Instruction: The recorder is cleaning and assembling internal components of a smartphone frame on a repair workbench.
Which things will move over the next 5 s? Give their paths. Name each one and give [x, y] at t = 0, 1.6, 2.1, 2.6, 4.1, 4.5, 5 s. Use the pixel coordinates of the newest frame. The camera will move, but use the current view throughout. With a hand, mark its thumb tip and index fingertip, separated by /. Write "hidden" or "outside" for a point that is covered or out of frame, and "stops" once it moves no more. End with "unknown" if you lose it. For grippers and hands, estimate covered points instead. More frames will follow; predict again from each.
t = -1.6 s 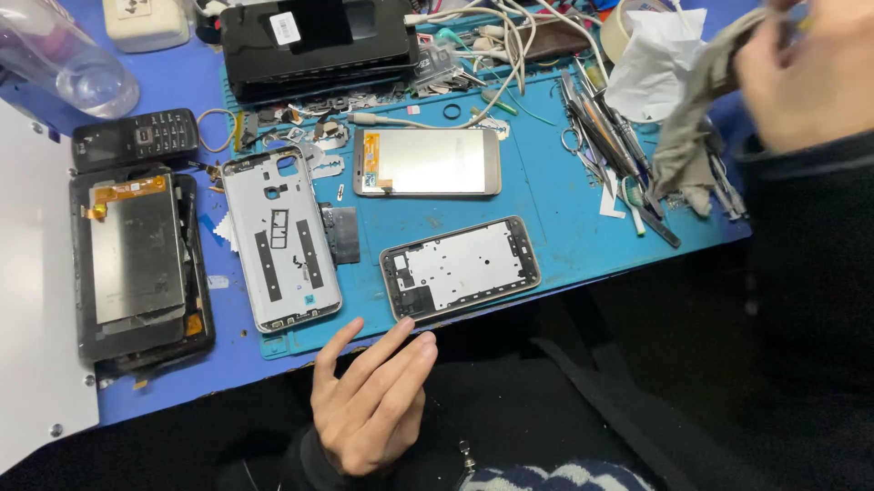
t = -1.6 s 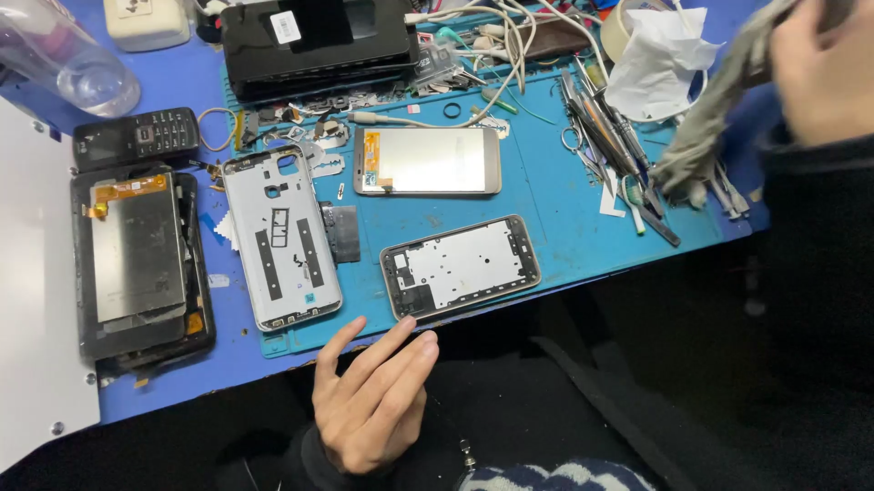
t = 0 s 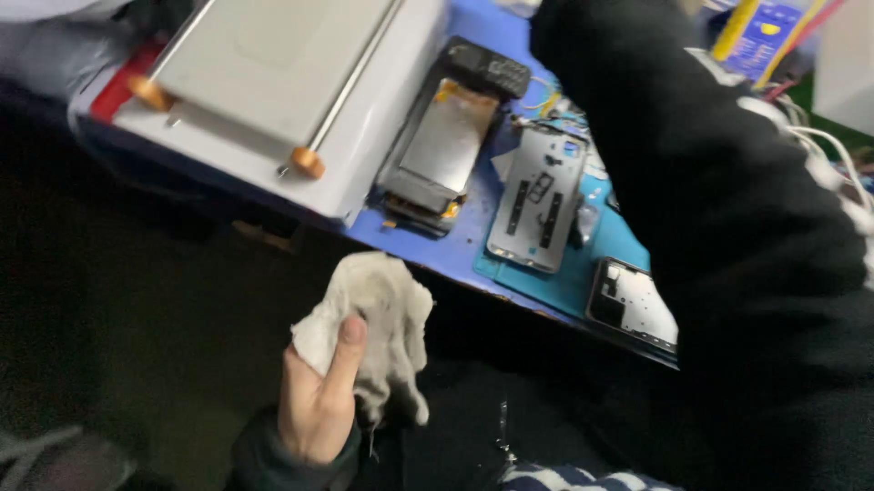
grey cleaning cloth: [374, 327] [365, 353] [435, 361] hidden [753, 463] [821, 443] [760, 407]
smartphone frame with silver inner plate: [649, 311] [649, 311] [649, 311] [649, 311] [649, 311] [649, 311] [682, 327]
clear plastic bottle: hidden [538, 225] [577, 91] outside hidden hidden hidden
left hand: [357, 316]/[381, 298] [319, 380]/[360, 330] [362, 392]/[370, 390] unknown
right hand: [568, 2]/outside [579, 167]/[499, 195] unknown

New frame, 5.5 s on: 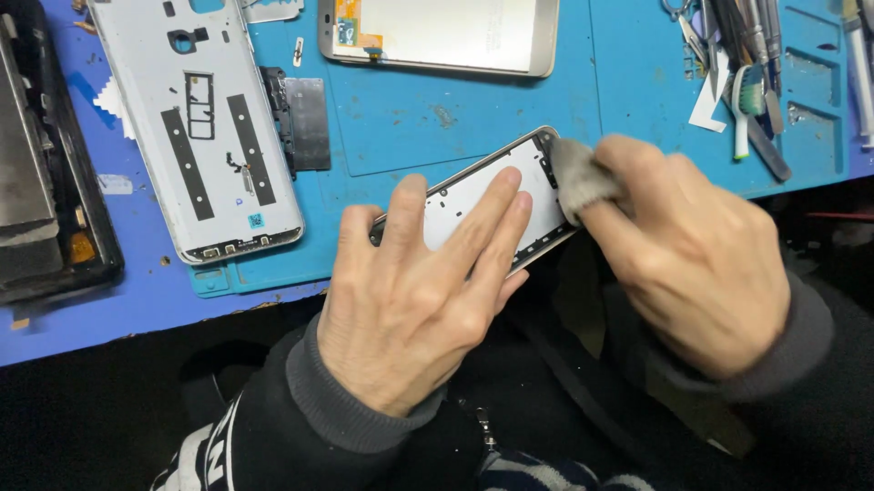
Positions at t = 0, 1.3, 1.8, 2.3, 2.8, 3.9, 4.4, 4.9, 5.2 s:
grey cleaning cloth: [582, 177] [712, 232] [633, 198] [605, 159] [553, 140] [616, 187] [568, 136] [591, 167] [591, 169]
smartphone frame with silver inner plate: [475, 211] [495, 218] [490, 222] [489, 227] [495, 239] [484, 230] [492, 240] [495, 239] [488, 238]
left hand: [508, 273]/[516, 196] [518, 278]/[521, 194] [513, 274]/[511, 192] [506, 280]/[508, 206] [507, 287]/[515, 219] [510, 289]/[513, 211] [491, 282]/[510, 218] [489, 279]/[516, 229] [490, 303]/[511, 259]
right hand: [618, 230]/[594, 199] [674, 271]/[671, 241] [602, 217]/[638, 201] [580, 182]/[610, 155] [593, 148]/[567, 119] [582, 192]/[615, 173] [582, 159]/[577, 129] [591, 203]/[598, 157] [594, 196]/[598, 156]

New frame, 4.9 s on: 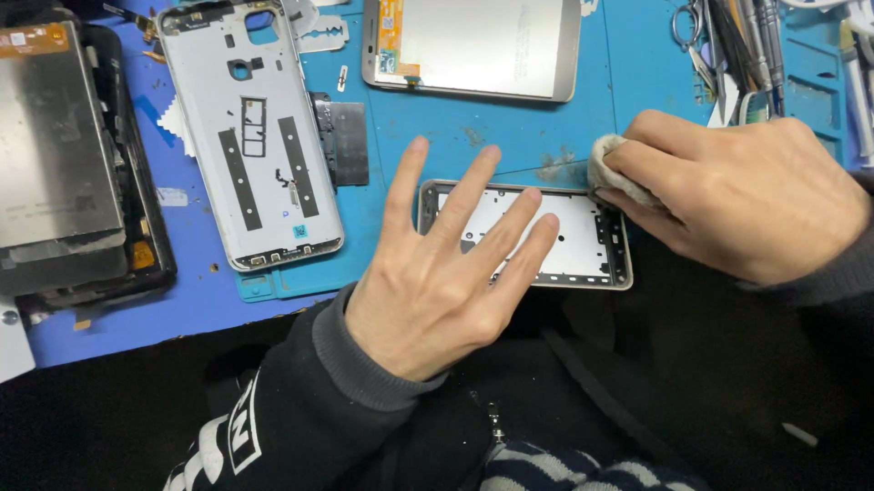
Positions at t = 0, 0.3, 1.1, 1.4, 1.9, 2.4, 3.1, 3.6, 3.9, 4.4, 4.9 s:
grey cleaning cloth: [613, 169] [614, 171] [516, 168] [488, 166] [471, 161] [544, 172] [476, 163] [541, 169] [586, 239] [563, 184] [492, 179]
smartphone frame with silver inner plate: [526, 235] [518, 234] [514, 241] [510, 238] [508, 234] [509, 237] [508, 245] [527, 254] [525, 320] [495, 310] [478, 314]
left hand: [524, 271]/[552, 222] [525, 293]/[546, 251] [521, 310]/[537, 259] [523, 308]/[533, 260] [527, 306]/[536, 255] [523, 309]/[534, 254] [524, 315]/[528, 268] [578, 316]/[569, 279] [536, 393]/[530, 389] [517, 378]/[525, 336] [500, 387]/[507, 343]
right hand: [613, 203]/[620, 160] [616, 197]/[621, 159] [507, 193]/[511, 159] [484, 191]/[492, 155] [482, 189]/[478, 144] [517, 195]/[520, 156] [480, 194]/[475, 148] [532, 199]/[547, 161] [565, 261]/[596, 236] [542, 213]/[566, 190] [517, 203]/[499, 167]

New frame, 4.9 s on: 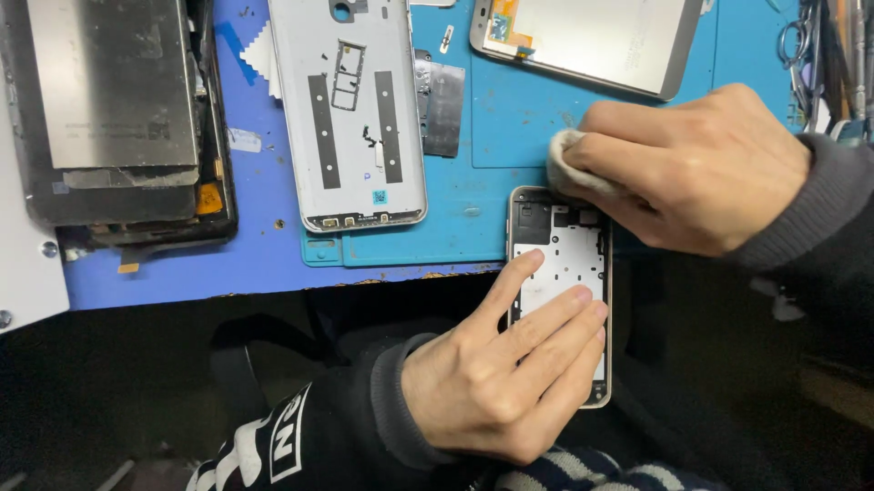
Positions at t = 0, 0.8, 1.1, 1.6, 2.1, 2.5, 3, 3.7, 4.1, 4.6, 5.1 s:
grey cleaning cloth: [572, 164] [531, 165] [530, 162] [750, 108] [593, 211] [574, 214] [561, 213] [562, 209] [569, 210] [622, 156] [567, 160]
smartphone frame with silver inner plate: [560, 296] [557, 297] [557, 294] [557, 290] [553, 291] [552, 295] [552, 295] [551, 296] [554, 291] [556, 298] [566, 320]
left hand: [578, 372]/[591, 329] [570, 373]/[589, 328] [569, 367]/[587, 326] [566, 359]/[583, 324] [562, 363]/[579, 324] [562, 374]/[580, 327] [562, 374]/[578, 330] [558, 370]/[575, 331] [556, 370]/[577, 327] [559, 366]/[579, 329] [573, 398]/[606, 366]
right hand: [594, 191]/[583, 152] [561, 189]/[555, 150] [562, 186]/[557, 150] [686, 168]/[688, 144] [627, 225]/[617, 195] [630, 240]/[604, 217] [607, 234]/[595, 215] [596, 236]/[584, 214] [604, 238]/[583, 214] [601, 195]/[599, 153] [555, 207]/[563, 161]

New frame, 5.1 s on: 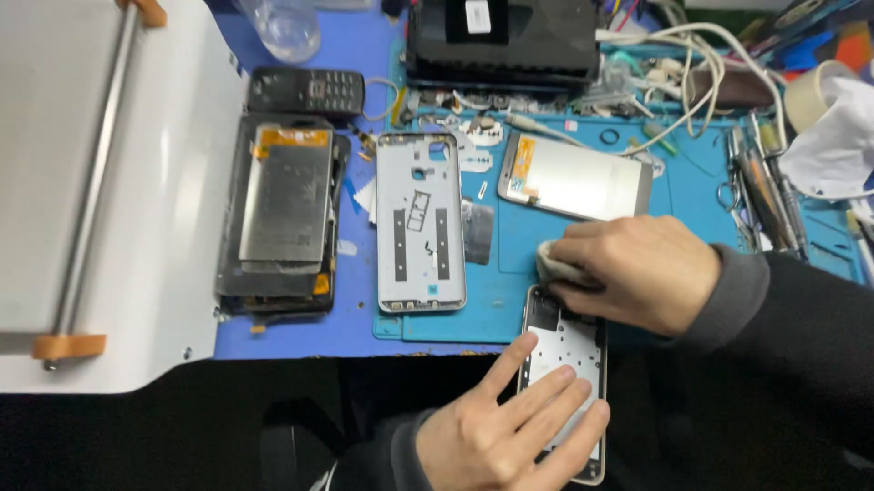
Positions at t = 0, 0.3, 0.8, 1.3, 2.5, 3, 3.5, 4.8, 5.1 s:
grey cleaning cloth: [557, 266] [559, 252] [659, 274] [674, 283] [642, 290] [635, 290] [568, 285] [600, 329] [612, 330]
smartphone frame with silver inner plate: [563, 379] [557, 369] [604, 340] [593, 335] [577, 331] [573, 334] [573, 331] [567, 329] [562, 327]
left hand: [574, 445]/[596, 416] [596, 416]/[614, 382] [584, 413]/[614, 386] [615, 377]/[631, 339] [595, 374]/[616, 347] [593, 373]/[612, 348] [590, 374]/[614, 347] [570, 388]/[589, 354] [568, 381]/[587, 348]
right hand: [552, 298]/[555, 267] [557, 289]/[567, 263] [645, 299]/[654, 283] [655, 308]/[664, 287] [655, 309]/[643, 279] [634, 307]/[621, 282] [600, 301]/[596, 279] [663, 347]/[606, 326] [668, 338]/[605, 319]

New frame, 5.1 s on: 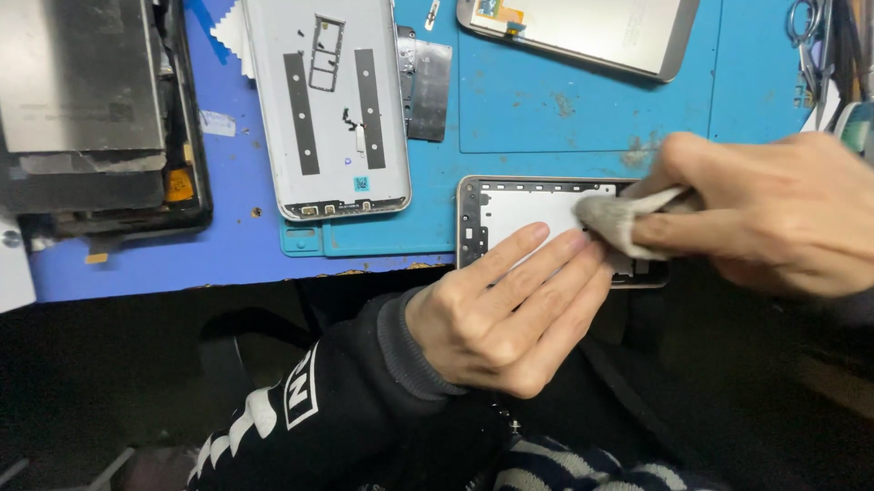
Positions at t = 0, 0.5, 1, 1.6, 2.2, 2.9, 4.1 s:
grey cleaning cloth: [617, 221] [594, 220] [577, 216] [630, 210] [569, 226] [587, 197] [736, 226]
smartphone frame with silver inner plate: [563, 232] [564, 235] [565, 232] [567, 227] [568, 224] [564, 221] [579, 219]
left hand: [565, 306]/[597, 263] [568, 307]/[595, 265] [561, 297]/[598, 265] [512, 265]/[530, 237] [514, 266]/[533, 235] [506, 259]/[530, 235] [522, 248]/[543, 236]
right hand: [688, 230]/[610, 208] [673, 242]/[617, 217] [676, 231]/[601, 213] [677, 232]/[631, 215] [644, 258]/[609, 234] [633, 249]/[618, 220] [738, 274]/[696, 248]

